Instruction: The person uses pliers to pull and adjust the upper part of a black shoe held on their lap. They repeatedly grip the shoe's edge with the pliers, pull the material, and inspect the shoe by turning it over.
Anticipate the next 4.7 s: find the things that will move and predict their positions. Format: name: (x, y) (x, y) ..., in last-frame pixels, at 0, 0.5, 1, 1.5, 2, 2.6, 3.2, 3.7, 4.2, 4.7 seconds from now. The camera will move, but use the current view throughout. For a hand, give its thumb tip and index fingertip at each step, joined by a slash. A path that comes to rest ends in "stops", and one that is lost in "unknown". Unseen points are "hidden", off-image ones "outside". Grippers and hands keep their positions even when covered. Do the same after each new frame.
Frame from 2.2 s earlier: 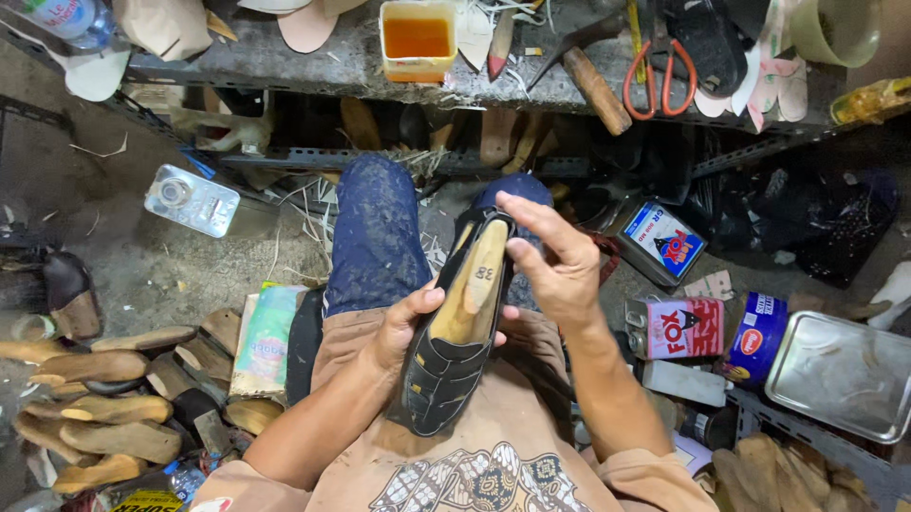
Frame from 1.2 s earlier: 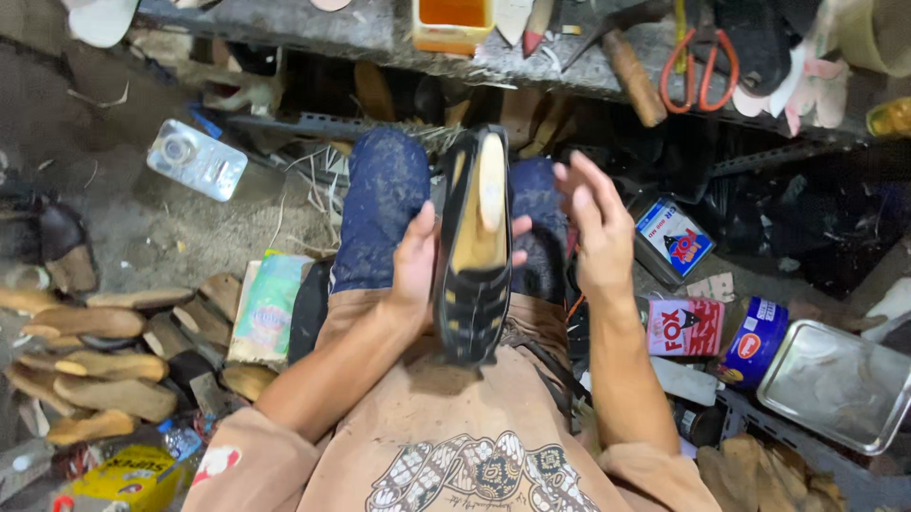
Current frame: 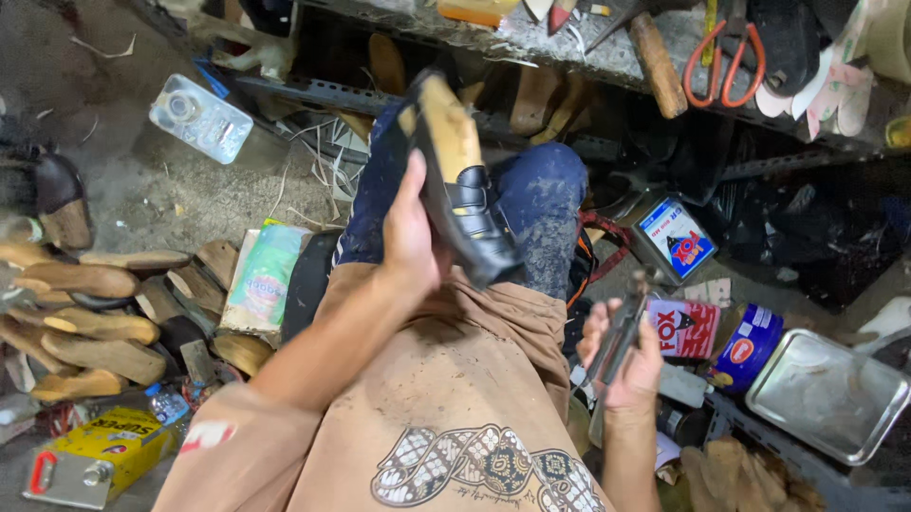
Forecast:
black leather shoe on a wooden last: (455, 178) (476, 197) (497, 186) (492, 194) (482, 215) (494, 183) (505, 181) (517, 180) (514, 180) (502, 197)
metal pliers with dark handles: (621, 330) (598, 281) (607, 286) (585, 260) (582, 289) (577, 243) (585, 237) (585, 239) (574, 245) (564, 268)
left hand: (422, 161)/(449, 152) (522, 219)/(528, 175) (556, 184)/(538, 180) (533, 216)/(545, 164) (533, 243)/(557, 204) (538, 212)/(567, 161) (552, 205)/(577, 166) (561, 202)/(583, 163) (558, 205)/(579, 169) (576, 224)/(570, 196)
right hand: (642, 315)/(611, 298) (570, 310)/(571, 284) (584, 311)/(569, 300) (571, 279)/(564, 271) (582, 309)/(586, 282) (569, 264)/(564, 256) (579, 261)/(569, 261) (581, 265)/(578, 265) (566, 261)/(566, 255) (558, 283)/(562, 287)

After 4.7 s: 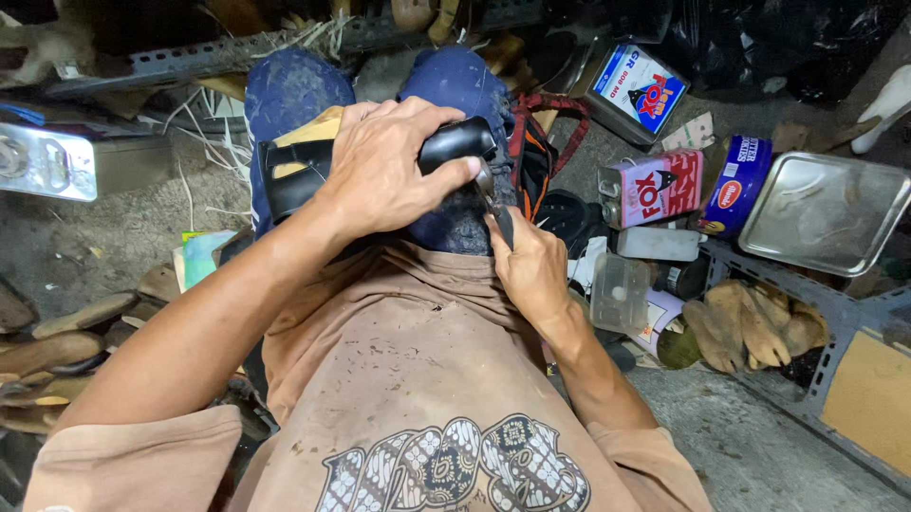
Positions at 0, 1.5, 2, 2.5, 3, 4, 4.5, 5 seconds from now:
black leather shoe on a wooden last: (377, 159) (531, 138) (501, 115) (468, 91) (359, 133) (358, 144) (363, 165) (354, 140)
metal pliers with dark handles: (494, 203) hidden hidden hidden (496, 160) (490, 188) (501, 174) (485, 200)
left hand: (476, 165)/(465, 123) (520, 152)/(530, 113) (414, 5)/(413, 10) (481, 130)/(473, 73) (413, 138)/(414, 72) (418, 146)/(412, 91) (431, 161)/(424, 102) (411, 137)/(409, 81)

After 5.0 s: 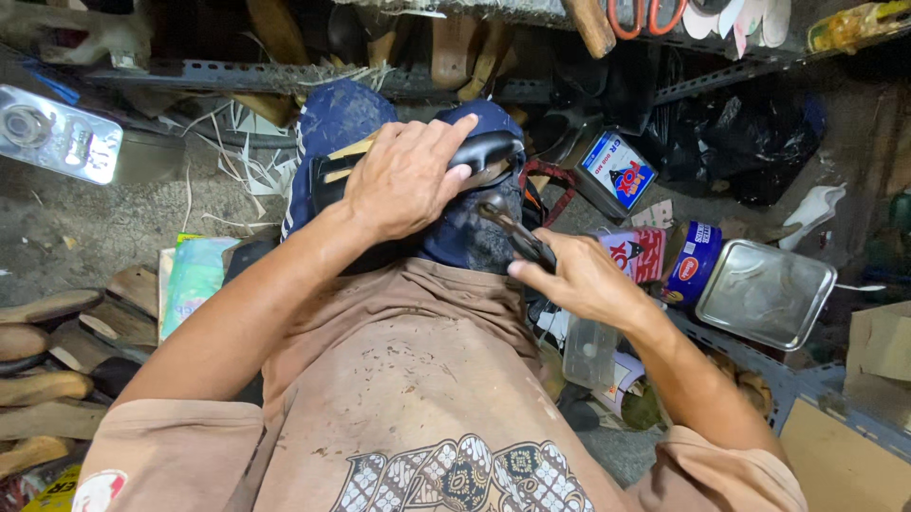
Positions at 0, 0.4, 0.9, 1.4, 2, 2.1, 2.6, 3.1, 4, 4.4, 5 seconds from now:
black leather shoe on a wooden last: (413, 168) (420, 168) (424, 173) (417, 172) (412, 178) (415, 174) (419, 171) (415, 185) (430, 178) (425, 193) (423, 189)
metal pliers with dark handles: (518, 236) (520, 202) (520, 196) (515, 199) (520, 215) (522, 217) (518, 197) (513, 226) (522, 206) (510, 228) (518, 236)
left hand: (464, 173)/(470, 127) (467, 173)/(471, 137) (472, 176)/(480, 140) (463, 179)/(472, 146) (477, 181)/(473, 150) (475, 181)/(475, 149) (476, 172)/(475, 143) (495, 198)/(482, 165) (489, 176)/(489, 151) (499, 196)/(489, 168) (504, 189)/(482, 167)
right hand: (521, 262)/(529, 263) (529, 229)/(518, 235) (540, 227)/(540, 214) (530, 217)/(531, 211) (528, 238)/(531, 230) (530, 241)/(531, 219) (545, 227)/(538, 201) (529, 258)/(536, 244) (533, 225)/(535, 214) (526, 252)/(532, 241) (516, 265)/(515, 271)

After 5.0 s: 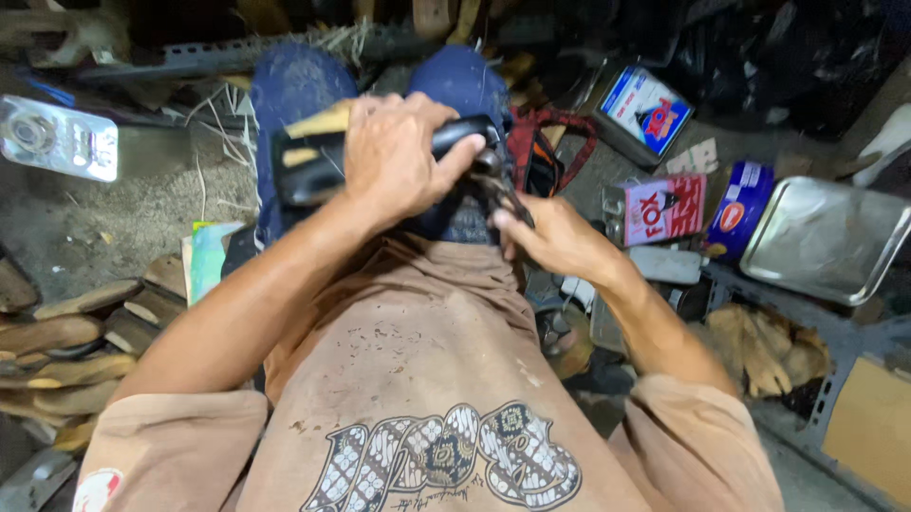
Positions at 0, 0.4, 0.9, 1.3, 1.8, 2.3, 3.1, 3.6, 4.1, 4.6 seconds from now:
black leather shoe on a wooden last: (387, 156) (384, 155) (396, 147) (404, 153) (400, 156) (398, 158) (367, 162) (368, 177) (370, 176) (391, 206)
metal pliers with dark handles: (505, 199) (473, 264) stops
hammer with wooden handle: hidden outside (561, 70) (570, 159) (546, 158) (510, 158) (549, 178) (490, 174) (513, 182) (616, 180)
left hand: (475, 148)/(453, 125) (462, 132)/(435, 132) (438, 159)/(440, 100) (445, 153)/(446, 98) (450, 152)/(451, 93) (450, 154)/(451, 96) (455, 157)/(419, 120) (460, 172)/(424, 129) (462, 174)/(425, 128) (397, 239)/(374, 195)
right hand: (502, 231)/(504, 238) outside (545, 82)/(550, 71) (517, 159)/(525, 147) (493, 149)/(497, 141) (457, 152)/(480, 146) (532, 176)/(521, 207) (482, 169)/(484, 166) (497, 164)/(508, 195) (579, 177)/(575, 207)

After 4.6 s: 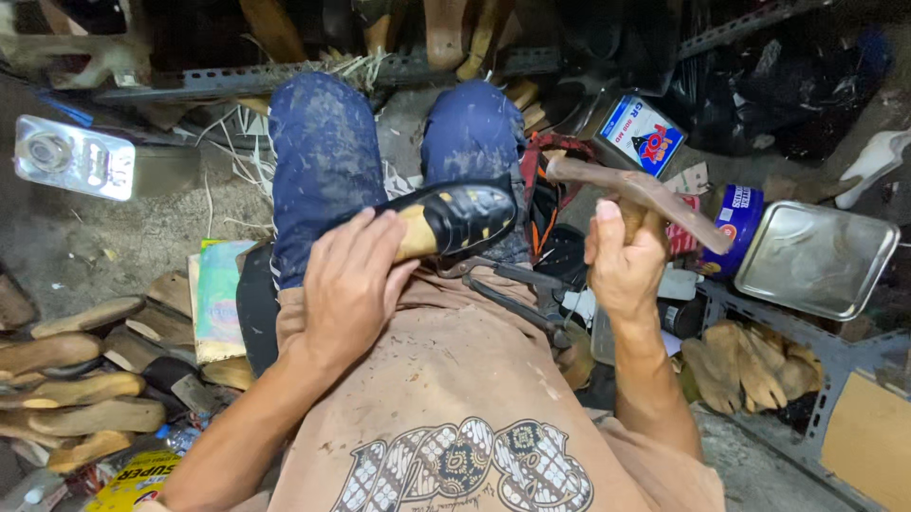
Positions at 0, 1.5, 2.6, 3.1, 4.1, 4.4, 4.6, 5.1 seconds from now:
black leather shoe on a wooden last: (420, 228) (401, 176) (383, 164) (392, 176) (387, 175) (391, 166) (414, 200) (415, 194)
metal pliers with dark handles: (498, 287) (498, 287) (498, 287) (498, 287) (500, 268) (557, 284) (555, 292) (478, 100)
hammer with wooden handle: (635, 206) hidden outside stops
left hand: (423, 260)/(405, 218) (393, 214)/(385, 182) (346, 147)/(400, 135) (356, 155)/(411, 132) (356, 159)/(407, 134) (353, 153)/(410, 136) (362, 215)/(447, 220) (423, 139)/(407, 104)

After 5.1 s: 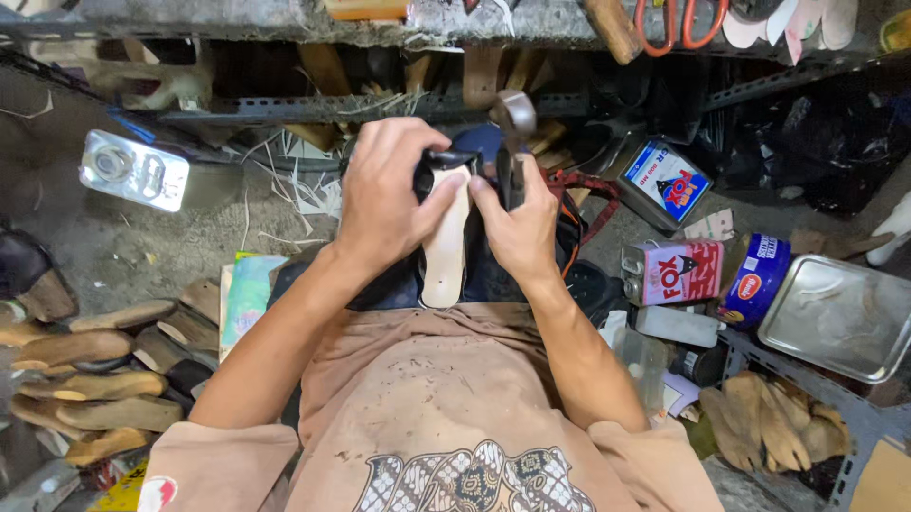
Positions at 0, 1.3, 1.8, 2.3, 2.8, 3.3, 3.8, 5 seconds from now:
black leather shoe on a wooden last: (446, 228) (431, 209) (426, 214) (432, 212) (415, 194) (415, 183) stops
metal pliers with dark handles: (511, 146) (471, 323) (466, 303) (480, 322) (458, 284) (446, 274) (448, 275) (428, 262)
left hand: (458, 179)/(445, 148) (430, 241)/(421, 198) (421, 261)/(418, 223) (425, 265)/(419, 232) (418, 245)/(397, 204) (410, 227)/(386, 189) (414, 233)/(386, 190) (360, 214)/(363, 173)
right hand: (478, 178)/(491, 168) (478, 367)/(433, 331) (472, 334)/(469, 297) (482, 349)/(475, 370) (467, 318)/(453, 305) (459, 306)/(447, 274) (463, 307)/(449, 277) (442, 283)/(418, 252)

